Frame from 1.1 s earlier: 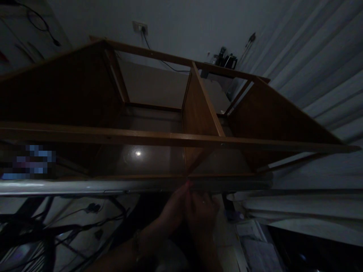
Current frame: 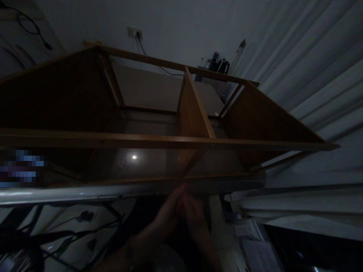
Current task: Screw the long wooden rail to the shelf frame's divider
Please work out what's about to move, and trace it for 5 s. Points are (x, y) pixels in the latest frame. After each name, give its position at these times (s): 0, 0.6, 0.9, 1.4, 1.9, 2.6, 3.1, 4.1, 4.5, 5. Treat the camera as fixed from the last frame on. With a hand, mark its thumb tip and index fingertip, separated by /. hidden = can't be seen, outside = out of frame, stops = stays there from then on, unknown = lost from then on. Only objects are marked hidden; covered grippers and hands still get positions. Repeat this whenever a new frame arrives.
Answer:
right hand: (186, 199)/(178, 201) (183, 198)/(186, 197) (185, 198)/(181, 195) (184, 201)/(178, 198) (182, 199)/(179, 198) (182, 196)/(183, 198) (183, 196)/(182, 199) (187, 197)/(181, 201) (188, 198)/(186, 195) (191, 197)/(184, 195)

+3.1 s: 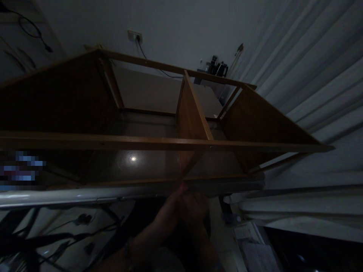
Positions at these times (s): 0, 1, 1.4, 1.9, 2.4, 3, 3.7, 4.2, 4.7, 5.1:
right hand: (182, 198)/(181, 201) (186, 198)/(180, 203) (187, 200)/(185, 197) (190, 199)/(183, 197) (190, 197)/(181, 197) (188, 203)/(193, 205) (184, 201)/(182, 203) (187, 197)/(176, 202) (185, 197)/(178, 200) (184, 200)/(181, 199)

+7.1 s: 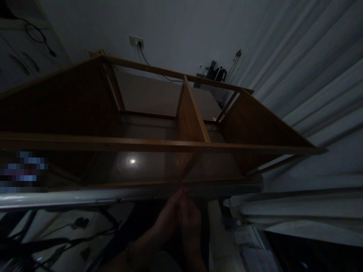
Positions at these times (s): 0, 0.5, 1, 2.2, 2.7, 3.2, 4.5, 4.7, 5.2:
right hand: (184, 198)/(177, 206) (182, 201)/(183, 207) (185, 199)/(182, 205) (183, 199)/(181, 208) (178, 204)/(184, 199) (186, 199)/(186, 195) (182, 200)/(183, 207) (184, 199)/(180, 205) (182, 205)/(178, 199)

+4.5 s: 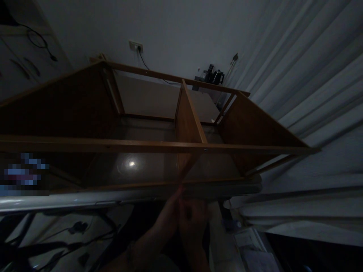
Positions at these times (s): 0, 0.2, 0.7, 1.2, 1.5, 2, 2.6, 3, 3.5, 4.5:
right hand: (181, 201)/(183, 208) (183, 200)/(180, 207) (182, 206)/(177, 200) (183, 201)/(181, 199) (188, 200)/(187, 192) (184, 201)/(187, 195) (182, 201)/(181, 209) (178, 204)/(183, 197) (184, 201)/(182, 201) (185, 201)/(181, 203)

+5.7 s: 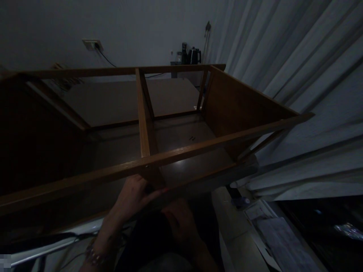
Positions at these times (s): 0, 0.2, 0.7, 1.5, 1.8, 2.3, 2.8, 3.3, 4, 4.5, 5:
left hand: (164, 190)/(157, 186) (165, 189)/(157, 184) (166, 189)/(164, 180) (167, 188)/(162, 179) stops
right hand: (169, 213)/(161, 213) (166, 216)/(160, 214) (166, 216)/(161, 212) (169, 210)/(169, 210) (170, 210)/(169, 213) (169, 209)/(170, 216) (168, 206)/(161, 215) (166, 213)/(162, 207) (165, 214)/(158, 207) (169, 212)/(163, 210) (174, 209)/(168, 216)

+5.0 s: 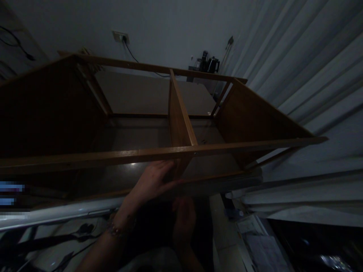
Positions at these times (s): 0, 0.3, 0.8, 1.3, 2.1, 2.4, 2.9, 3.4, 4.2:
right hand: (183, 201)/(176, 207) (186, 201)/(176, 207) (183, 202)/(180, 199) (180, 202)/(180, 202) (181, 203)/(180, 200) (180, 202)/(179, 203) stops

